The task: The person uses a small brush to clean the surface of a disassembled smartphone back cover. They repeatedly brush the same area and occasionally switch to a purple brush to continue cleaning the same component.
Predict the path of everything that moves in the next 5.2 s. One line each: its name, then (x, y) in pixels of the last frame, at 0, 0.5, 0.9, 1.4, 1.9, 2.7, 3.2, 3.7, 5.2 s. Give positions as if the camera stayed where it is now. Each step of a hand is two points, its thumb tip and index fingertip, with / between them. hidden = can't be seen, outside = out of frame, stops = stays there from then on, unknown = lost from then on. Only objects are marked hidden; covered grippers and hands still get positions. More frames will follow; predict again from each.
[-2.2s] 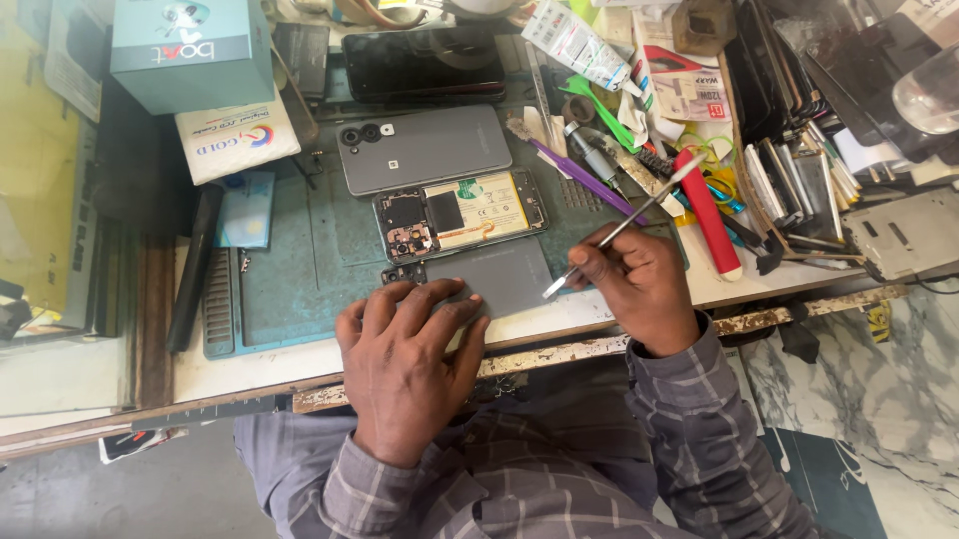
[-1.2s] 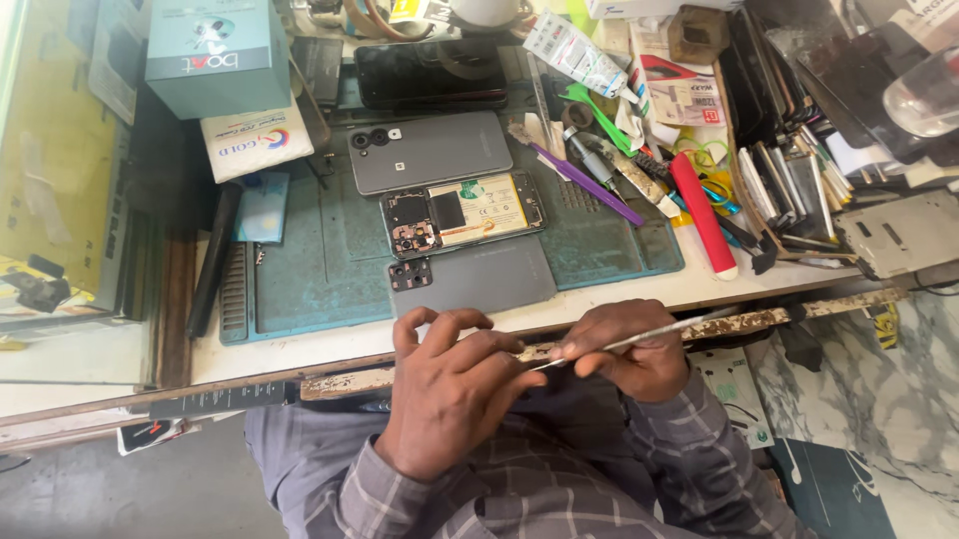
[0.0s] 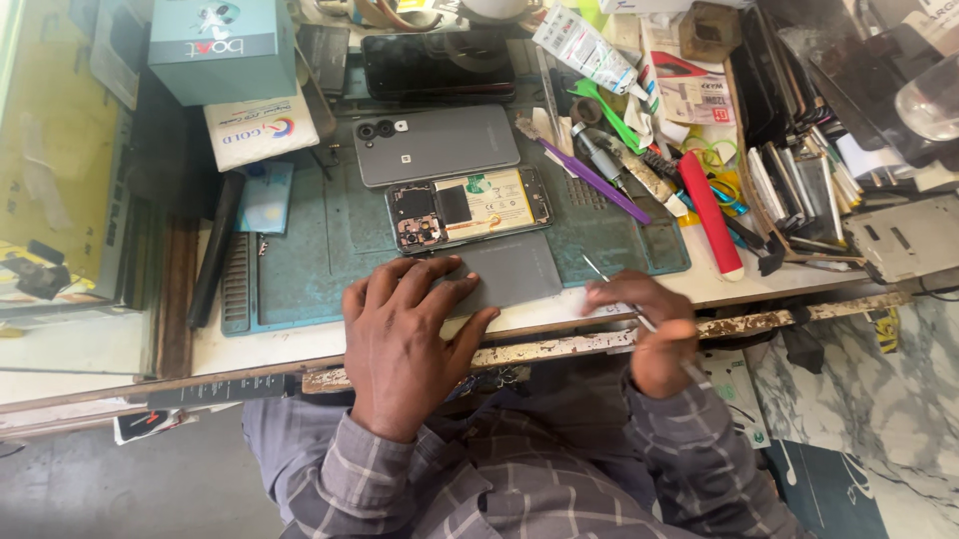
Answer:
double-ended metal pry tool: (641, 317) (655, 244) (615, 217) (615, 214) (615, 216) (612, 216) (618, 210) (630, 215) (614, 225)
right hand: (678, 322)/(601, 299) (616, 263)/(607, 258) (587, 246)/(580, 256) (584, 251)/(578, 257) (584, 255)/(579, 262) (579, 259)/(574, 264) (580, 257)/(578, 264) (592, 250)/(585, 258) (570, 274)/(569, 277)

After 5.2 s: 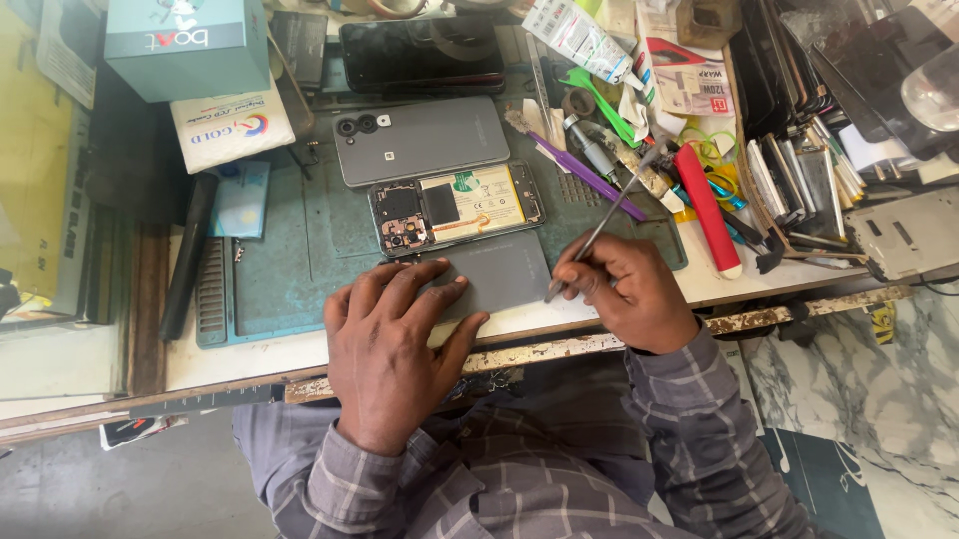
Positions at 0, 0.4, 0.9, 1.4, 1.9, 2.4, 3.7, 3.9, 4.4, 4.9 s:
double-ended metal pry tool: (605, 222) (598, 224) (611, 213) (619, 220) (595, 219) (592, 215) (584, 215) (591, 214) (591, 217) (585, 224)
right hand: (561, 273)/(560, 276) (557, 273)/(556, 272) (563, 265)/(561, 264) (562, 267)/(557, 265) (546, 267)/(544, 266) (546, 262)/(540, 266) (539, 277)/(538, 276) (545, 263)/(544, 265) (542, 268)/(542, 271) (541, 273)/(540, 272)

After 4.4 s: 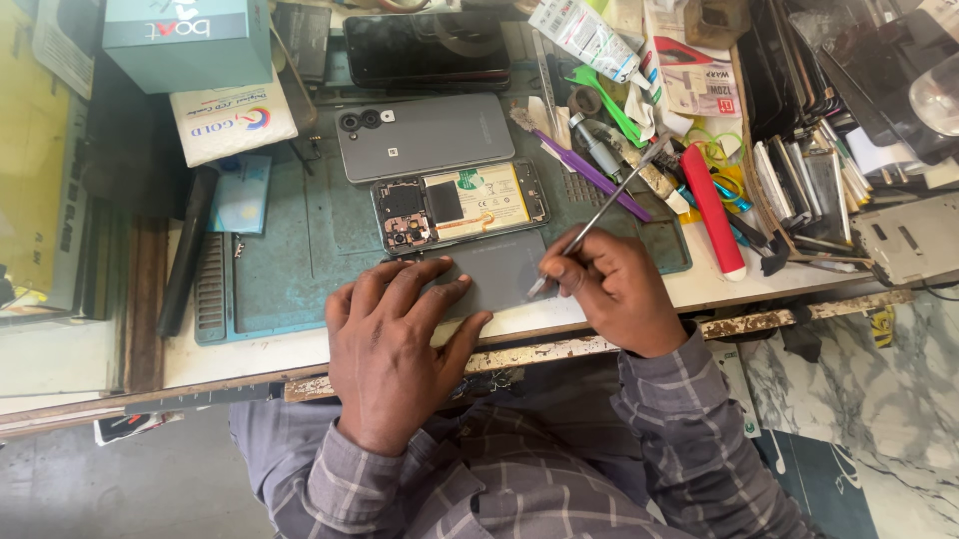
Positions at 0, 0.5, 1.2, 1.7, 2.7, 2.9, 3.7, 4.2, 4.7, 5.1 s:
double-ended metal pry tool: (598, 216) (592, 222) (623, 281) (632, 269) (679, 268) (663, 281) (661, 275) (669, 263) (656, 267) (652, 272)
left hand: (482, 318)/(458, 280) (482, 318)/(460, 280) (516, 333)/(484, 286) (497, 316)/(482, 295) (494, 310)/(483, 293) stops
right hand: (547, 266)/(547, 269) (546, 271)/(545, 270) (561, 311)/(555, 295) (568, 277)/(548, 260) (614, 282)/(597, 277) (594, 291)/(585, 288) (594, 288)/(582, 285) (600, 276)/(587, 278) (589, 287)/(577, 286) (586, 288)/(575, 286)

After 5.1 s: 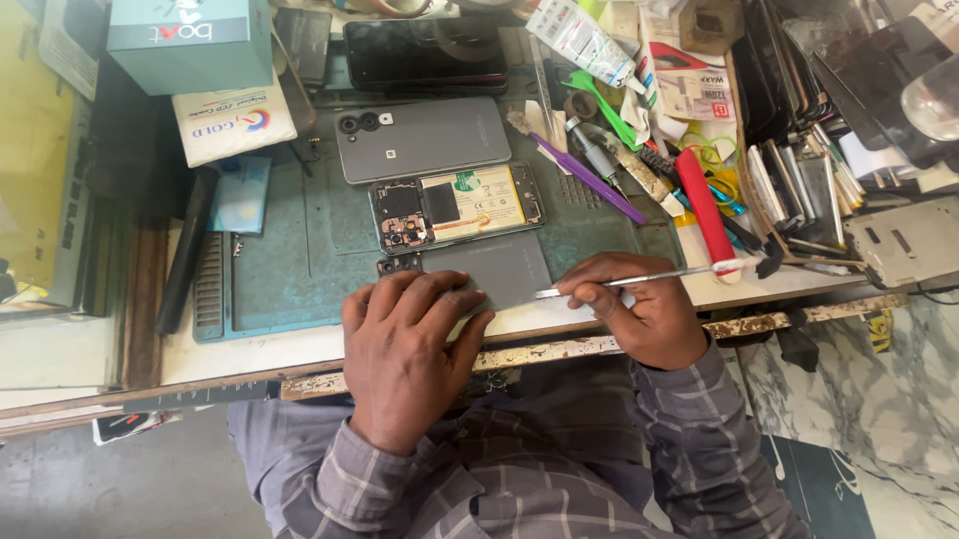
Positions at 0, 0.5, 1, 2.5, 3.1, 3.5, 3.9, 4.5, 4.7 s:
double-ended metal pry tool: (649, 277) (650, 280) (658, 279) (659, 276) (650, 283) (637, 292) stops
right hand: (582, 293)/(572, 291) (575, 297)/(568, 293) (584, 288)/(573, 285) (583, 285)/(570, 282) (575, 294)/(563, 288) (570, 306)/(562, 297) (572, 300)/(562, 291) (575, 305)/(562, 298) (597, 286)/(573, 258)

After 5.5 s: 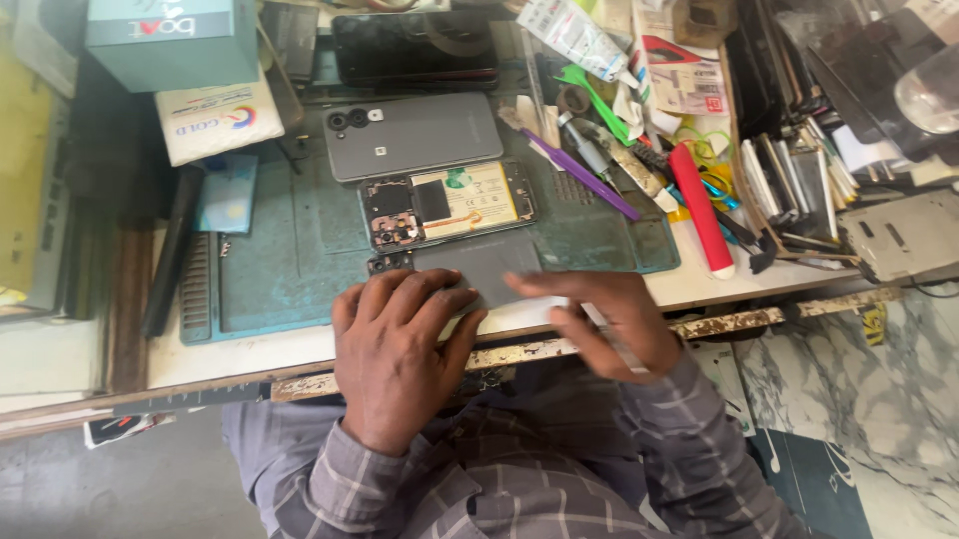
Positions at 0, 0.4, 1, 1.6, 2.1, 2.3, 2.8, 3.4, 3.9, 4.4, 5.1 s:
double-ended metal pry tool: (602, 325) (648, 304) (651, 236) (636, 224) (637, 229) (640, 236) (646, 234) (652, 244) (637, 249) stops
right hand: (557, 318)/(535, 283) (615, 286)/(593, 259) (610, 246)/(594, 249) (578, 253)/(576, 258) (575, 260)/(572, 265) (576, 265)/(573, 269) (576, 262)/(575, 268) (578, 265)/(574, 272) (568, 279)/(570, 285) (578, 268)/(571, 274) (575, 272)/(566, 278)

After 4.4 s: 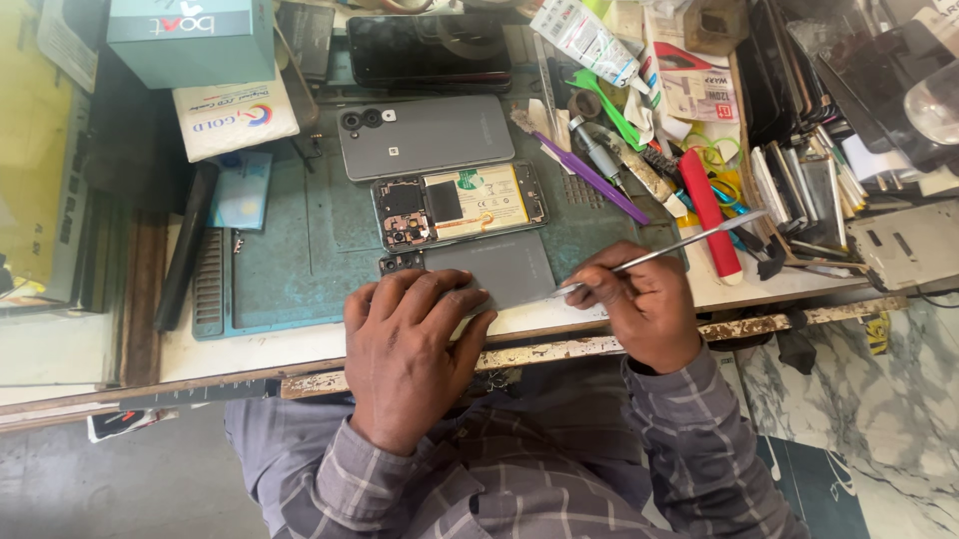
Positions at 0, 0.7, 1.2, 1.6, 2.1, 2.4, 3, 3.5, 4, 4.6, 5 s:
double-ended metal pry tool: (659, 253) (655, 257) (656, 256) (653, 261) (669, 261) (681, 256) (685, 283) (677, 271) (662, 276) (657, 278) (671, 272)
right hand: (589, 273)/(581, 279) (586, 276)/(576, 282) (583, 278)/(578, 283) (578, 284)/(574, 288) (590, 278)/(582, 281) (606, 265)/(596, 271) (615, 278)/(584, 274) (609, 269)/(596, 280) (585, 277)/(576, 285) (589, 285)/(577, 289) (601, 275)/(590, 284)

